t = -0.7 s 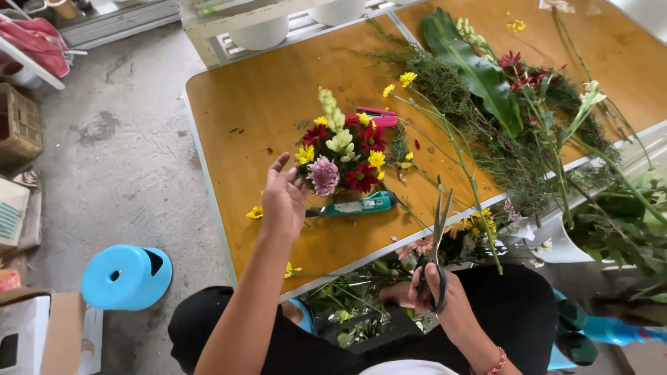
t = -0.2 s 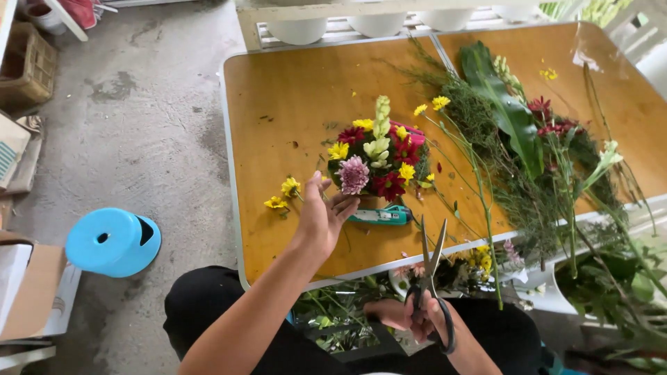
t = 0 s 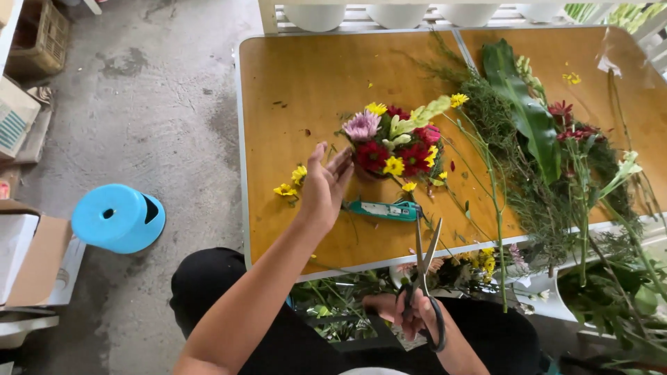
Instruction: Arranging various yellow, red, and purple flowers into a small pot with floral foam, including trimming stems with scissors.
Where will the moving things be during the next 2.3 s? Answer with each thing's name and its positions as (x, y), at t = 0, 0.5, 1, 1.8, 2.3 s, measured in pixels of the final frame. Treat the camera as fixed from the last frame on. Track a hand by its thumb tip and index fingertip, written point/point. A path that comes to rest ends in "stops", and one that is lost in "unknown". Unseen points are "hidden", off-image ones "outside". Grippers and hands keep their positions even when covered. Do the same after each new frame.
black-handled scissors: (421, 279) (417, 268) (412, 226) (394, 201) (420, 223)
small pot with flower arrangement: (393, 148) (377, 149) stops
left hand: (320, 151)/(326, 146) (338, 169)/(340, 170) (342, 173)/(346, 173) (336, 173)/(344, 176) (384, 254)/(375, 262)
right hand: (419, 291)/(397, 312) (420, 283)/(426, 308) (414, 237)/(432, 264) (384, 211)/(410, 228) (426, 242)/(443, 256)

